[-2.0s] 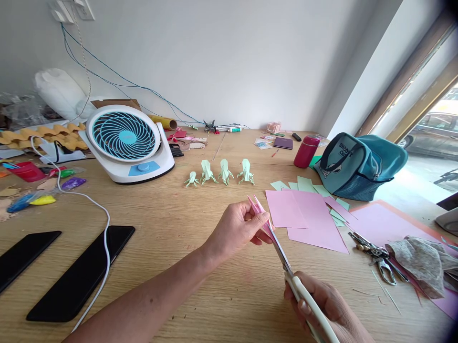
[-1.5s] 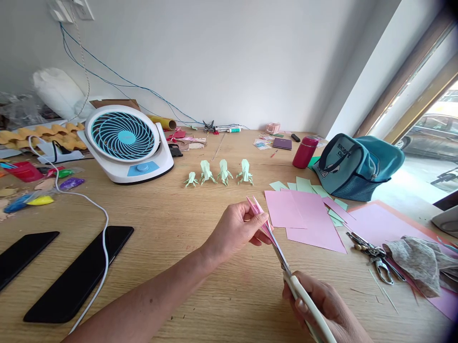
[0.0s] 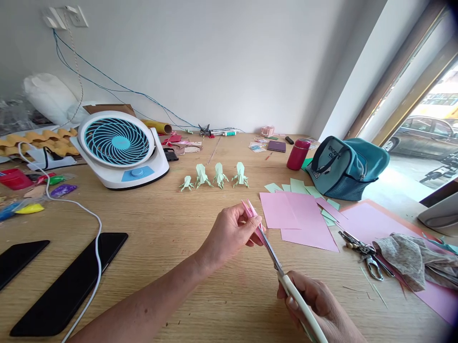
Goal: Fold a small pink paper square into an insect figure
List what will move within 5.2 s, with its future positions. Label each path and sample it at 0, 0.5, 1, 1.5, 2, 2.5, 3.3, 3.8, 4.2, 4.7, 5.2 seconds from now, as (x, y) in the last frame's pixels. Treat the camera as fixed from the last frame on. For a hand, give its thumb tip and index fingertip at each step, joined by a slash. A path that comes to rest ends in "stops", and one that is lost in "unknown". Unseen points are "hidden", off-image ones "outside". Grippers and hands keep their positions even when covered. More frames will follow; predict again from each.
folded pink paper figure: (254, 218) (243, 206) (259, 244) (252, 252) (261, 253) (262, 256) (259, 255) (259, 254) (259, 256) (266, 289) (265, 282)
white-handled scissors: (286, 281) (294, 266) (321, 250) (327, 255) stops
left hand: (264, 216)/(260, 227) (251, 201)/(248, 212) (267, 239)/(257, 247) (260, 254)/(255, 265) (267, 262)/(260, 266) (267, 264)/(261, 263) (268, 265)/(256, 270) (269, 265)/(257, 270) (272, 264)/(257, 270) (279, 294)/(258, 300) (277, 279)/(264, 295)
right hand: (282, 295)/(284, 311) (294, 275)/(303, 286) (325, 256)/(329, 258) (251, 274)/(259, 287) (255, 276)/(268, 287) (258, 272)/(268, 285) (257, 274)/(262, 280) (254, 276)/(261, 286) (255, 282)/(267, 297) (263, 274)/(268, 278) (267, 268)/(269, 272)

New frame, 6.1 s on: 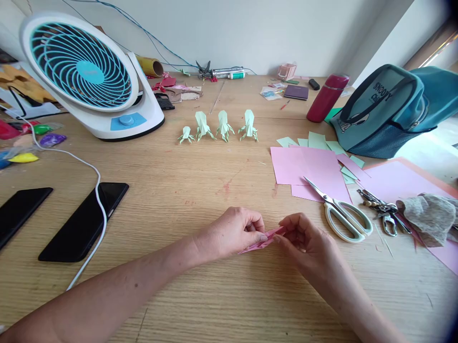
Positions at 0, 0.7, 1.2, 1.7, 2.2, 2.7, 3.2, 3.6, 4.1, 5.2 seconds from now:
folded pink paper figure: (265, 239) (272, 246) (267, 242) stops
left hand: (271, 239)/(261, 244) (283, 246)/(267, 251) (270, 238)/(263, 245) (265, 248)/(262, 249) (255, 249)/(256, 252) (254, 253)/(257, 253) (255, 252)/(258, 252) (253, 252)/(260, 249) (253, 255)/(260, 249) (259, 248)/(258, 254)
right hand: (276, 233)/(278, 229) (291, 225)/(292, 239) (276, 236)/(273, 242) (275, 238)/(274, 246) (269, 241)/(275, 250) (267, 240)/(277, 250) (277, 242)/(278, 251) (272, 239)/(278, 249) (273, 242)/(273, 255) (280, 267)/(263, 259)

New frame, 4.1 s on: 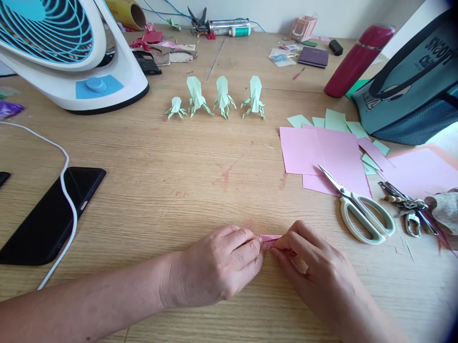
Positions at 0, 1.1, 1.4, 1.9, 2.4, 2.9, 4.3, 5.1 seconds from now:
folded pink paper figure: (268, 241) (271, 240) (272, 240) (273, 242) (273, 242) (271, 243) (281, 249) (270, 243)
left hand: (256, 260)/(264, 251) (264, 252)/(262, 257) (265, 252)/(272, 250) (264, 251)/(263, 255) (265, 252)/(269, 253) (262, 260)/(274, 254) (294, 266)/(277, 252) (285, 244)/(255, 243)
right hand: (280, 245)/(280, 258) (288, 275)/(268, 264) (286, 273)/(269, 264) (280, 273)/(268, 273) (282, 274)/(274, 278) (279, 272)/(268, 261) (278, 253)/(282, 246) (279, 230)/(279, 250)

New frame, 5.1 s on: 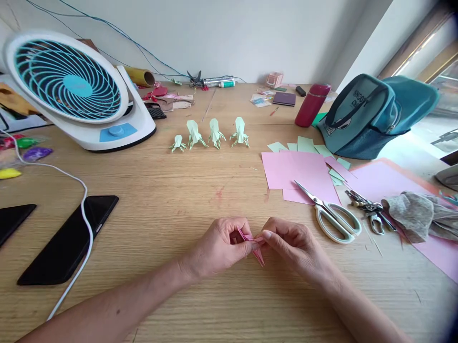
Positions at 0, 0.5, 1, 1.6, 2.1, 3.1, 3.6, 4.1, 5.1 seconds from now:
folded pink paper figure: (255, 245) (253, 236) (259, 230) (258, 226) (260, 235) (260, 230) (262, 231) (264, 227) (259, 236)
left hand: (266, 243)/(244, 247) (263, 236)/(244, 241) (269, 232)/(253, 235) (264, 228)/(250, 235) (266, 232)/(253, 235) (253, 229)/(253, 234) (253, 230)/(255, 235) (254, 233)/(261, 236) (254, 248)/(254, 261)
right hand: (261, 232)/(264, 251) (256, 242)/(257, 239) (256, 238)/(261, 243) (255, 236)/(260, 241) (252, 241)/(259, 247) (260, 235)/(261, 242) (259, 233)/(261, 241) (258, 238)/(264, 239) (263, 243)/(266, 248)

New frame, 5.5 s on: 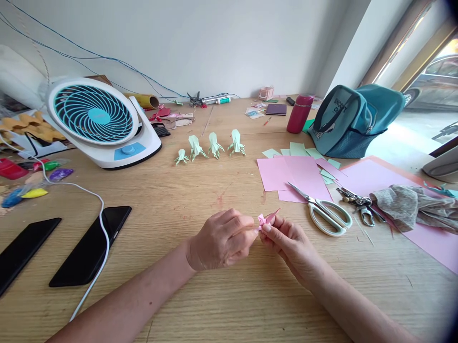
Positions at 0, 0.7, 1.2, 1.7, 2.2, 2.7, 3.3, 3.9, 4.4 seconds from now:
folded pink paper figure: (263, 221) (259, 226) (263, 221) (262, 225) (260, 226) (259, 230) (256, 240) (253, 244) (255, 254)
left hand: (251, 237)/(259, 239) (254, 230)/(250, 243) (252, 227)/(256, 234) (253, 224)/(255, 233) (258, 227)/(258, 228) (248, 227)/(251, 234) (258, 234)/(256, 240) (257, 233)/(253, 243) (256, 247)/(253, 250)
right hand: (261, 224)/(263, 233) (258, 232)/(260, 235) (262, 222)/(262, 231) (259, 226)/(261, 229) (260, 227)/(262, 228) (268, 227)/(265, 225) (269, 237)/(258, 241) (270, 241)/(252, 240) (266, 246)/(258, 254)

